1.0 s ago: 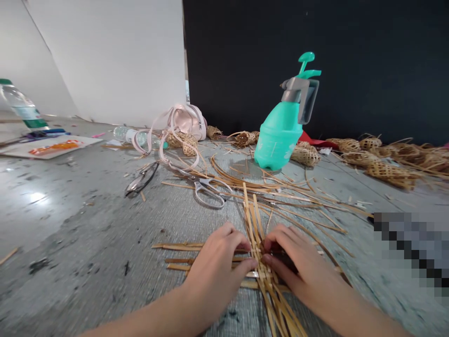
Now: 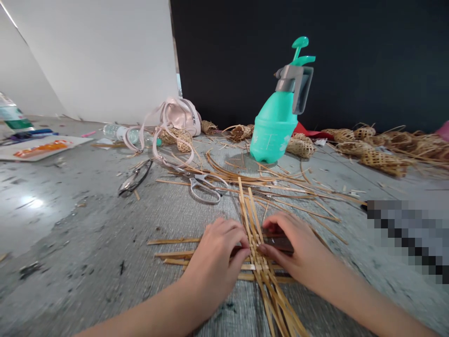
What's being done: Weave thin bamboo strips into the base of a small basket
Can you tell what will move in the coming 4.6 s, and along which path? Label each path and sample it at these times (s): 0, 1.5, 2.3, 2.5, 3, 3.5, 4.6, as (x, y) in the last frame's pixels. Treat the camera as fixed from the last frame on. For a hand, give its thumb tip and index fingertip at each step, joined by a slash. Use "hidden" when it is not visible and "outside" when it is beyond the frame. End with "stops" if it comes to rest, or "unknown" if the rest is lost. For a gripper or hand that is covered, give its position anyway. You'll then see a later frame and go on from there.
woven bamboo strip base: (257, 255) (255, 255) (256, 253) (257, 256) (264, 270) (260, 270) (264, 267)
left hand: (246, 250)/(250, 257) (243, 253)/(249, 250) (246, 265)/(258, 249) (251, 266)/(261, 250) (247, 303)/(264, 321) (239, 313)/(259, 327) (257, 280)/(268, 289)
right hand: (262, 244)/(263, 234) (263, 246)/(260, 245) (264, 246)/(254, 247) (270, 244)/(255, 241) (285, 292)/(276, 302) (269, 294)/(274, 310) (279, 312)/(276, 335)

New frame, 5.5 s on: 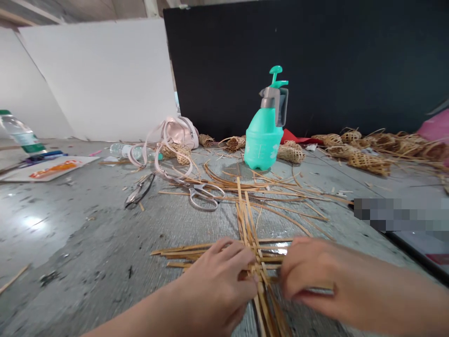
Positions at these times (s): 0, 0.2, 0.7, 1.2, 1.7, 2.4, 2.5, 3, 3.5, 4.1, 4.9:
woven bamboo strip base: (258, 264) (255, 262) (250, 263) (251, 262) (250, 263) (250, 262) (250, 262) (252, 262) (250, 260) (252, 259) (252, 257)
long metal clip: hidden hidden (256, 199) (266, 192) (218, 224) (221, 228) (221, 227) (226, 234) (225, 230) stops
left hand: (243, 295)/(252, 300) (250, 295)/(258, 292) (244, 310)/(257, 286) (237, 314)/(258, 287) (239, 313)/(259, 286) (245, 304)/(254, 284) (244, 302)/(255, 283) (243, 306)/(254, 284) (244, 297)/(254, 283) (244, 296)/(254, 282) (244, 293)/(252, 280)

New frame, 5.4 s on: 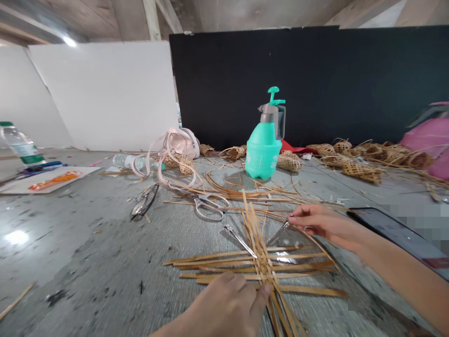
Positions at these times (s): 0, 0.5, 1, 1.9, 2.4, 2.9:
long metal clip: (279, 233) (277, 238) (272, 244) (277, 252) (279, 258) (266, 243)
left hand: (261, 302)/(267, 291) (258, 306)/(268, 291) (258, 311)/(269, 290) (251, 292)/(266, 270) (247, 291)/(267, 270) (253, 291)/(272, 281)
right hand: (288, 219)/(295, 224) (283, 229)/(291, 233) (277, 233)/(288, 237) (269, 259)/(267, 266) (267, 261)/(268, 269) (332, 196)/(332, 198)

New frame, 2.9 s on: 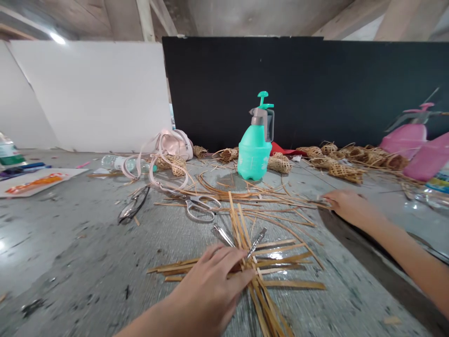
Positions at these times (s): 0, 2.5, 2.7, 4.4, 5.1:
flat silvery pointed tool: (319, 202) (267, 286) (271, 296) (289, 299) (289, 299)
left hand: (240, 291)/(259, 279) (249, 301)/(253, 299) (245, 290)/(255, 293) (241, 268)/(242, 279) (241, 270)/(247, 279)
right hand: (317, 196)/(318, 197) (287, 302)/(305, 328) (279, 285)/(279, 300) unknown

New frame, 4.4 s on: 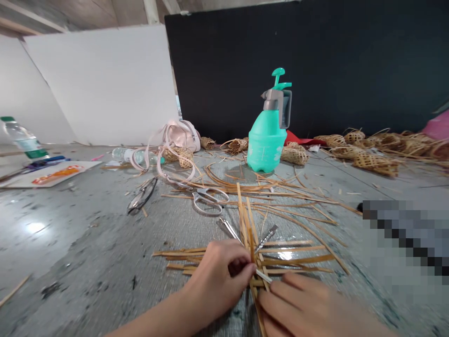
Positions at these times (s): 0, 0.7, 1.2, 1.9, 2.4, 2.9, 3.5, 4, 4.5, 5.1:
left hand: (250, 266)/(251, 278) (250, 268)/(256, 278) (255, 272)/(259, 280) (255, 271)/(256, 277) (256, 274)/(256, 277) (265, 281)/(268, 284) (257, 278)/(265, 285) (256, 281)/(259, 275) (254, 280)/(257, 278) (256, 271)/(257, 275)

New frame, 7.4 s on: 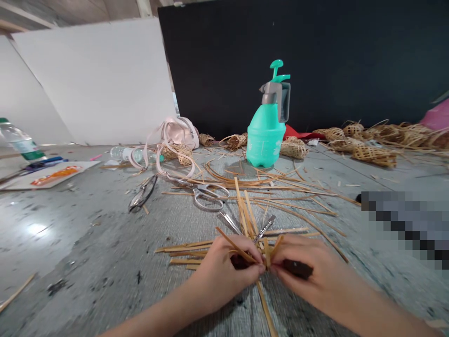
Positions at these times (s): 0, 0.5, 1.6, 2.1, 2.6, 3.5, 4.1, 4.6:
flat silvery pointed tool: hidden hidden (287, 266) (315, 247) (345, 226) stops
right hand: (276, 265)/(272, 279) (280, 277)/(270, 278) (337, 286)/(303, 278) unknown

